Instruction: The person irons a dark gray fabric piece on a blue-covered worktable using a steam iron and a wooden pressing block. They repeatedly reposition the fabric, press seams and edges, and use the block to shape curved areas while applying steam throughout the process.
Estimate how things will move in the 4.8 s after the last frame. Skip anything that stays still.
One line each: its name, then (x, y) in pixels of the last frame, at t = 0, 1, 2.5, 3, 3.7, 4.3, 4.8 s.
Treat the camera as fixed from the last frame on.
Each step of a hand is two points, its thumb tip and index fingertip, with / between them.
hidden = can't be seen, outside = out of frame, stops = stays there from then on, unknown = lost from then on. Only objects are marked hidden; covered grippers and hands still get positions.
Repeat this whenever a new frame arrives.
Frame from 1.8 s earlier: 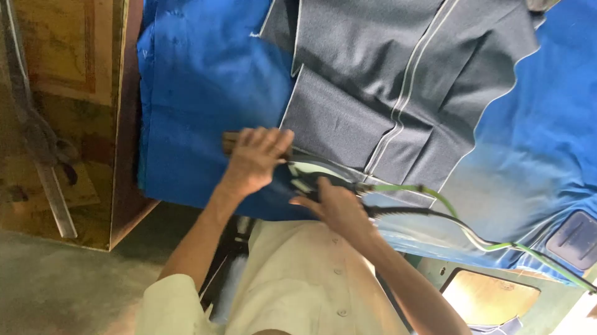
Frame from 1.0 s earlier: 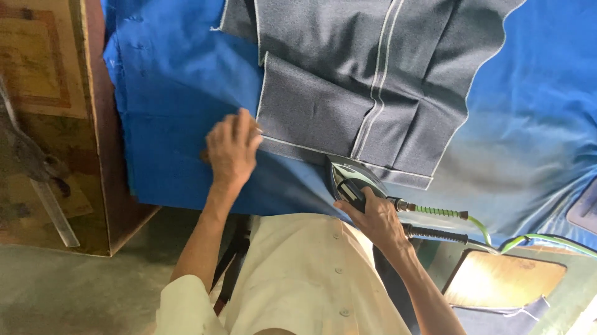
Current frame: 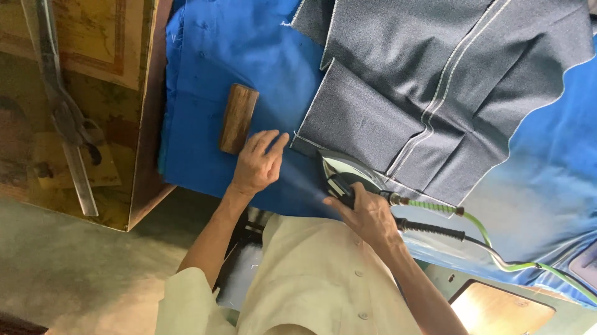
steam iron: (353, 184) (339, 178) (332, 178) (319, 168) (420, 217) (425, 218) (390, 201)
wooden pressing block: (238, 118) (238, 118) (238, 118) (237, 107) (304, 152) (301, 153) (306, 152)
left hand: (277, 148)/(289, 137) (286, 120)/(301, 125) (277, 151)/(294, 146) (253, 112)/(230, 89) (325, 169)/(343, 150) (368, 149)/(376, 150) (319, 172)/(335, 147)
right hand: (330, 201)/(352, 198) (313, 196)/(340, 191) (309, 189)/(338, 196) (272, 186)/(301, 182) (376, 226)/(393, 229) (377, 226)/(393, 226) (345, 210)/(364, 210)

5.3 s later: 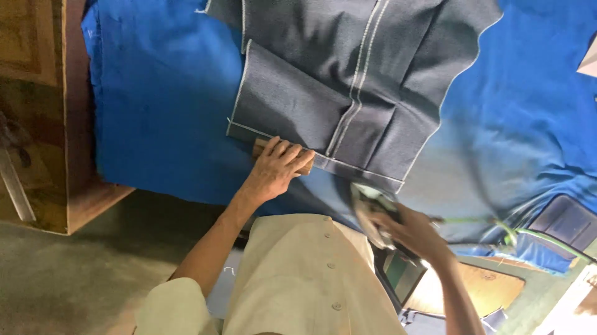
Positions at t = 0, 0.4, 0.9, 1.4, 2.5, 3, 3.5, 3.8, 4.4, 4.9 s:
steam iron: (382, 216) (530, 266) (545, 252) (540, 252) outside stops
wooden pressing block: (284, 156) (283, 157) (284, 159) (234, 138) (141, 112) stops
dark gray fabric garment piece: (345, 84) (345, 84) (345, 84) (345, 84) (299, 70) (238, 85) (253, 96) (252, 102) (225, 74) (326, 140)
dark padded pressing cushion: hidden hidden hidden hidden outside outside outside outside (410, 187) (411, 207)
left hand: (300, 168)/(314, 152) (306, 173)/(317, 150) (305, 176)/(319, 156) (260, 159)/(268, 138) (141, 107)/(141, 94) (331, 160)/(356, 139) (357, 124)/(369, 96) (360, 133)/(371, 98) (355, 92)/(367, 64) outside/(492, 139)
right hand: (371, 218)/(389, 225) (544, 230)/(520, 250) (587, 229)/(558, 243) (591, 240)/(580, 247) (218, 211)/(213, 201) (407, 75)/(407, 71) outside outside (454, 200)/(449, 193) (371, 206)/(435, 184)

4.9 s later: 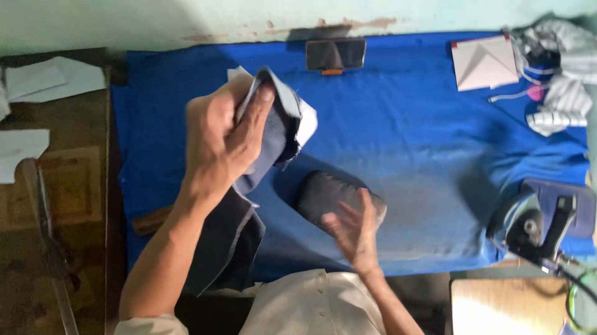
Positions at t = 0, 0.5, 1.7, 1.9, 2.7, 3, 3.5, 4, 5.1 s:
steam iron: (532, 226) (532, 226) (532, 226) (536, 215) (462, 231) (399, 227) (368, 202) (333, 175) (364, 218)
dark gray fabric garment piece: (247, 172) (203, 160) (305, 185) stops
left hand: (261, 87)/(257, 125) (77, 137)/(102, 134) (342, 242)/(340, 233) (361, 234)/(366, 225) (351, 231)/(359, 214) (346, 226)/(356, 208) (318, 197)/(324, 186) (300, 180)/(307, 170) (305, 237)/(304, 224)
right hand: (325, 222)/(367, 189) (344, 109)/(357, 96) (497, 190)/(526, 179) (542, 202)/(582, 209) (459, 233)/(467, 250) (383, 259)/(398, 248) (356, 230)/(371, 234) (325, 198)/(345, 208) (325, 191)/(346, 200)

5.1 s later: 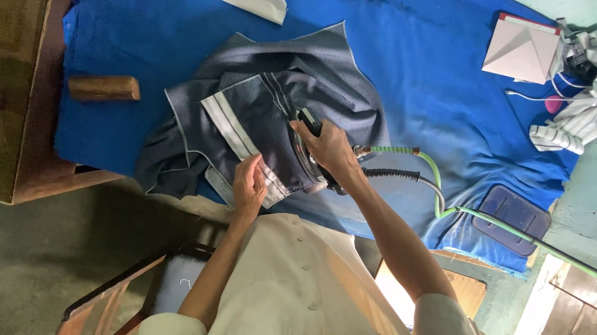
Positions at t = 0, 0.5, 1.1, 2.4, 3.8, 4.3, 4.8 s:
steam iron: (317, 149) (320, 157) (314, 146) (316, 155) (302, 133) (311, 161) (303, 132)
wooden pressing block: (104, 88) (104, 88) (104, 88) (107, 89) (124, 96) (132, 98) (140, 98)
left hand: (258, 168)/(261, 154) (263, 172)/(266, 159) (245, 171)/(249, 158) (129, 89)/(121, 69) (144, 90)/(114, 69) (145, 94)/(118, 74) (156, 92)/(126, 75)
right hand: (293, 122)/(313, 141) (298, 133)/(315, 151) (287, 122)/(311, 142) (299, 160)/(316, 170) (288, 122)/(306, 146) (293, 166)/(311, 172) (292, 122)/(307, 141)

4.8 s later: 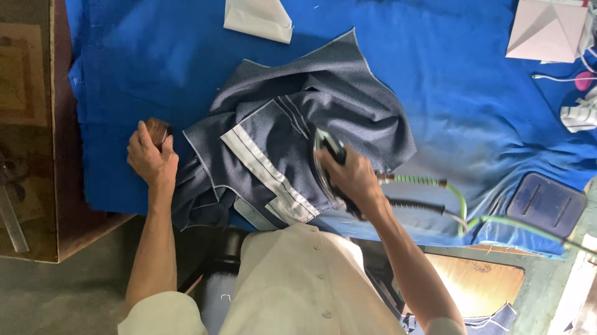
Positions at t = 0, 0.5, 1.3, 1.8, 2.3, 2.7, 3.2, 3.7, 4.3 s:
steam iron: (336, 169) (363, 190) (381, 205) (407, 222) (529, 226) stops
wooden pressing block: (154, 138) (300, 138) (307, 136) (329, 165) (338, 178) (337, 176) (147, 123) (126, 146) (126, 146)
dark gray fabric garment piece: (294, 135) (294, 135) (294, 135) (294, 135) (294, 135) (294, 135) (294, 135) (291, 137) (294, 148)
left hand: (170, 133)/(138, 122) (314, 156)/(331, 134) (317, 156)/(336, 135) (334, 182)/(359, 173) (338, 195)/(365, 185) (339, 190)/(366, 183) (161, 112)/(155, 109) (261, 221)/(244, 225) (275, 235)/(274, 259)
right hand: (317, 152)/(332, 164) (336, 194)/(351, 203) (363, 229)/(376, 227) (391, 235)/(401, 222) (580, 206)/(552, 221) (586, 205)/(558, 219) (428, 193)/(424, 185) (384, 160)/(380, 172) (397, 194)/(405, 204)

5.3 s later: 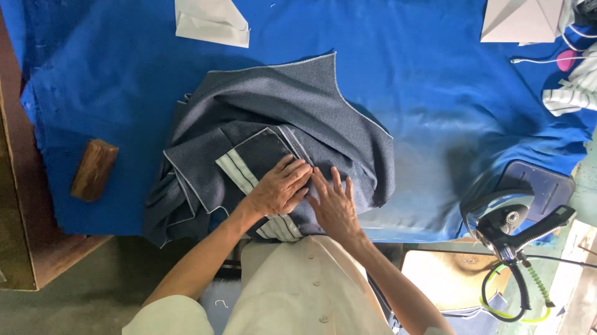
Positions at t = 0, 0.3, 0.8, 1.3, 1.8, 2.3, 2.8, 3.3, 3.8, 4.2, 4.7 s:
steam iron: (511, 223) (511, 223) (510, 223) (411, 230) (328, 209) (307, 172) (313, 189) (313, 188) (308, 181) (306, 180) (284, 166)
dark gray fabric garment piece: (275, 154) (271, 154) (271, 154) (271, 154) (271, 154) (271, 154) (267, 157) (269, 158) (268, 155) (257, 159) (247, 162)
left hand: (308, 191)/(314, 174) (303, 188)/(315, 176) (302, 184)/(314, 175) (290, 179)/(309, 164) (293, 163)/(306, 149) (284, 133)/(285, 119) (243, 121)/(250, 116) (258, 133)/(250, 114) (259, 80)/(263, 79) (277, 133)/(281, 130) (294, 201)/(293, 197)
right hand: (305, 196)/(312, 173) (483, 196)/(480, 201) (548, 199)/(534, 214) (430, 218)/(427, 226) (321, 201)/(337, 217) (304, 153)/(323, 174) (303, 166)/(325, 186) (301, 165)/(322, 184) (298, 166)/(318, 184) (295, 165)/(317, 182) (264, 156)/(300, 156)

